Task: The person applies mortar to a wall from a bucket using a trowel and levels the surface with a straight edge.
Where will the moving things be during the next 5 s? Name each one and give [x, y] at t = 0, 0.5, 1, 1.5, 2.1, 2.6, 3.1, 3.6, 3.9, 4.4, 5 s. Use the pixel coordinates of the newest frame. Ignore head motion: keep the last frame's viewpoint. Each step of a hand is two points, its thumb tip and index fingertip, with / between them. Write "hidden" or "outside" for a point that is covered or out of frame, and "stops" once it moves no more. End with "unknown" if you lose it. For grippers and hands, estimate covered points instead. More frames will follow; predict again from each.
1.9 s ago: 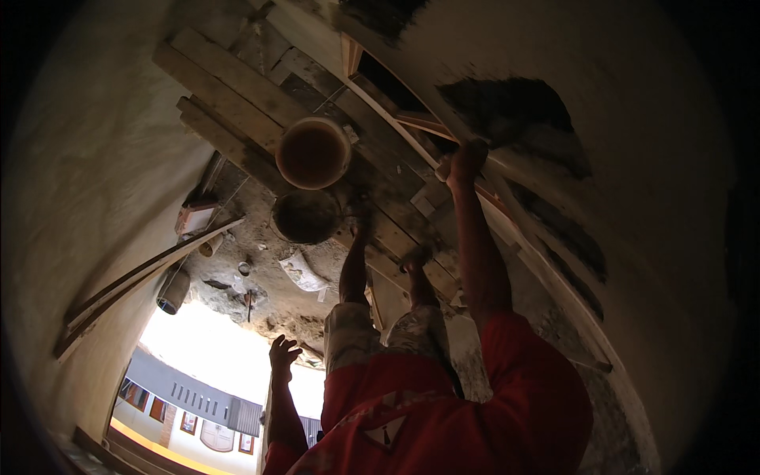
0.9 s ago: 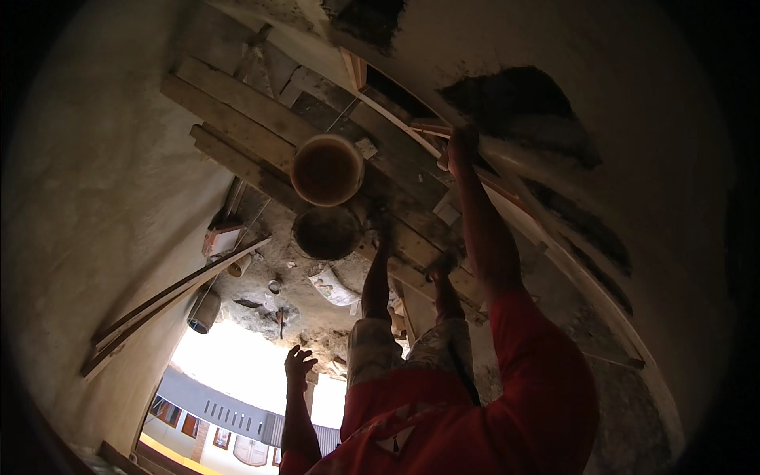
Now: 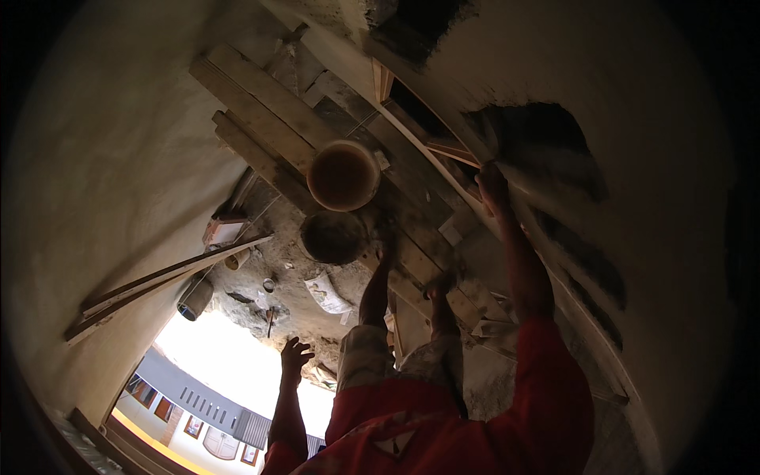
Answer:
trowel with wooden handle: [488, 160] [430, 189] [388, 71] [388, 67] [381, 53] [377, 163] [495, 304] [517, 322] [521, 345] [490, 369] [500, 362]
left hand: [301, 349]/[298, 338] [319, 353]/[314, 341] [322, 376]/[323, 370] [326, 373]/[325, 366] [320, 377]/[324, 374] [327, 365]/[322, 352] [331, 353]/[332, 344] [344, 347]/[341, 338] [329, 314]/[332, 316] [325, 247]/[308, 222] [336, 255]/[327, 238]
right hand: [479, 176]/[483, 174] [418, 215]/[423, 217] [387, 67]/[392, 73] [385, 75]/[393, 76] [374, 54]/[385, 49] [367, 173]/[371, 163] [490, 320]/[491, 317] [515, 339]/[516, 338] [505, 359]/[508, 360] [475, 373]/[473, 375] [484, 365]/[482, 366]

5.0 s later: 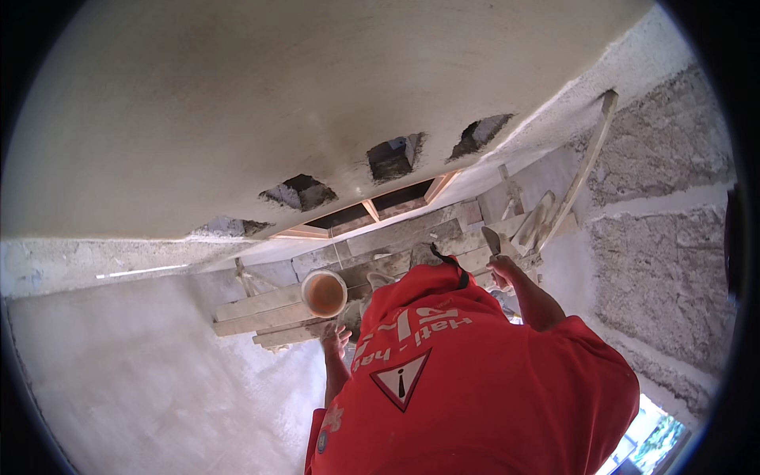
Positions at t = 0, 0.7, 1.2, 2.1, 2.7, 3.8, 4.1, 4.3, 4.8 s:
trowel with wooden handle: [494, 249] [481, 239] [463, 224] [487, 263] [497, 248] [403, 214] [381, 229] [373, 233] [336, 253]
left hand: [332, 323]/[329, 322] [340, 330]/[339, 330] [338, 323]/[343, 324] [246, 155]/[255, 151] [253, 154]/[257, 155] [375, 366]/[377, 364] [398, 366]/[402, 364] [398, 364]/[399, 362] [399, 340]/[400, 341]
right hand: [487, 265]/[490, 267] [477, 252]/[482, 258] [458, 244]/[463, 244] [477, 279]/[481, 281] [493, 263]/[496, 267] [417, 219]/[422, 218] [394, 229]/[401, 229] [392, 237]/[396, 235] [349, 258]/[349, 255]

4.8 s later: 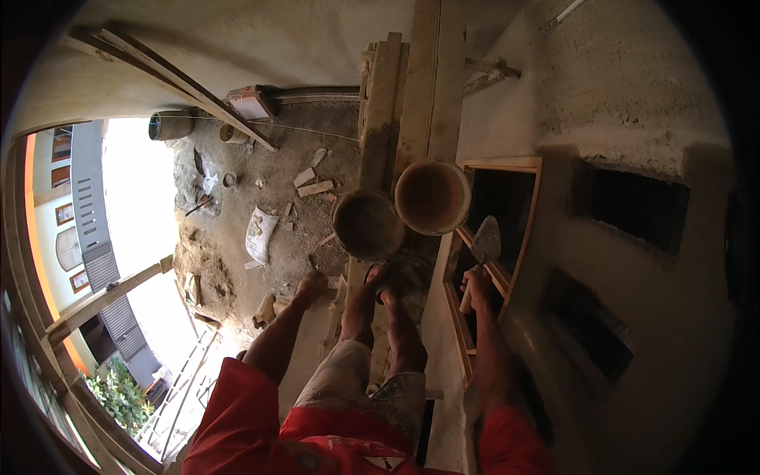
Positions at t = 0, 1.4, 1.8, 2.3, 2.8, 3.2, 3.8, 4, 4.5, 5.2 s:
trowel with wooden handle: [482, 256] [504, 273] [516, 307] [534, 261] [556, 177] [556, 154] [556, 174] [558, 145] [525, 32] outside
orange water bucket: [432, 197] [464, 272] [470, 308] [489, 269] [497, 185] [503, 165] [510, 174] [511, 158] [484, 42] [434, 17]
dark mortar bucket: [368, 224] [333, 246] [285, 311] [288, 355] [275, 294] [270, 195] [363, 73] [384, 77] [416, 87] [416, 89]
left hand: [327, 280]/[325, 275] [320, 262]/[321, 268] [272, 323]/[274, 328] [268, 369]/[268, 369] [248, 311]/[250, 316] [240, 215]/[241, 223] [340, 80]/[339, 84] [374, 77]/[376, 80] [424, 93]/[424, 89] [375, 88]/[375, 83]
right hand: [466, 272]/[469, 271] [483, 293]/[487, 290] [491, 328]/[497, 320] [510, 287]/[514, 280] [530, 203]/[534, 200] [534, 178]/[536, 176] [535, 190]/[537, 186] [538, 159]/[541, 159] [510, 39]/[513, 41] outside

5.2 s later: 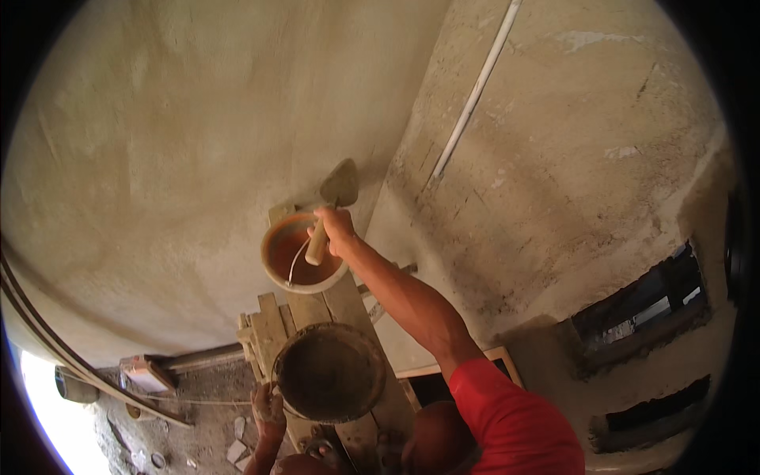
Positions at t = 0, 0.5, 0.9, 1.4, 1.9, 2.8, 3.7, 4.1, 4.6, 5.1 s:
trowel with wooden handle: [334, 202] [369, 230] [375, 270] [357, 360] [372, 366] stops
left hand: [278, 394]/[273, 384] [277, 389]/[278, 382] [248, 380]/[236, 371] [254, 362]/[249, 356] [281, 363]/[269, 354] [286, 356]/[270, 347] [285, 357]/[268, 347] [286, 341]/[270, 330] [288, 334]/[271, 322] [283, 342]/[266, 332]
right hand: [317, 207]/[321, 210] [354, 243]/[360, 245] [391, 294]/[390, 281] [376, 368]/[381, 365] [473, 90]/[474, 74] [500, 78]/[500, 60] [500, 77]/[500, 57] [490, 80]/[494, 60] [488, 81]/[492, 60] unknown

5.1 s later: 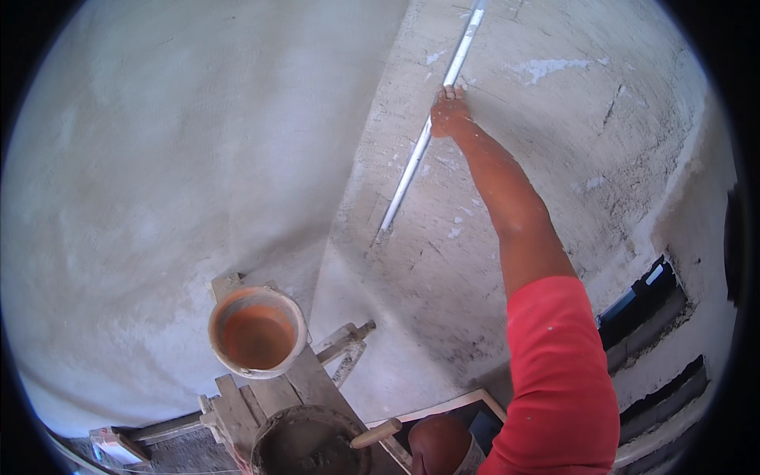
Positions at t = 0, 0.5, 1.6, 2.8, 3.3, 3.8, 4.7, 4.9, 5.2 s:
trowel with wooden handle: [354, 442] [354, 442] [354, 442] [352, 414] [307, 442] [329, 431] [330, 411] [337, 420] [336, 439]
dark mortar bucket: [310, 445] [310, 445] [310, 445] [314, 450] [311, 455] [297, 435] [306, 435] stops
left hand: [254, 427]/[233, 418] [254, 437]/[232, 428] [260, 452]/[233, 445] [254, 463]/[244, 449] [274, 456]/[261, 436] [282, 451]/[260, 430] [287, 449]/[260, 429] stops

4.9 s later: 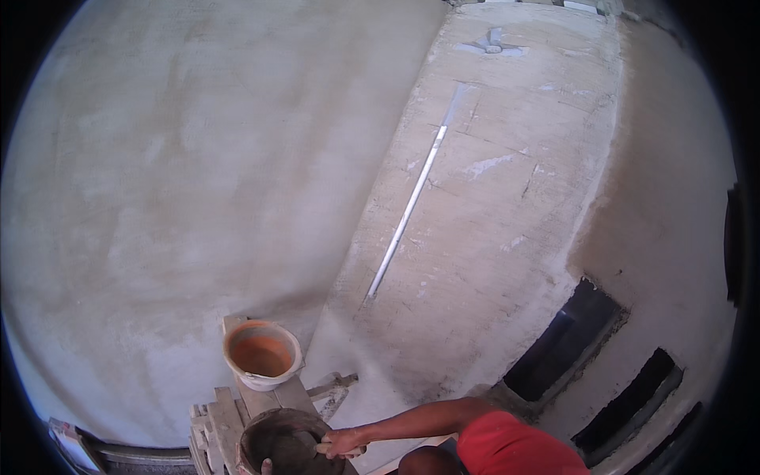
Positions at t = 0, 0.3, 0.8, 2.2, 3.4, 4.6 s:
trowel with wooden handle: [318, 448] [315, 466] [319, 416] [330, 436] [338, 466] [324, 471]
dark mortar bucket: [291, 445] [290, 451] [293, 448] [298, 454] [294, 451] [297, 467]
left hand: [270, 456]/[249, 435] [272, 458]/[250, 436] [268, 460]/[244, 439] [263, 465]/[247, 446] [266, 470]/[248, 450] outside/[246, 465]
right hand: [328, 459]/[330, 456] [328, 473]/[327, 469] [329, 423]/[329, 421] [343, 432]/[344, 432] [344, 472]/[343, 471] [343, 472]/[332, 466]

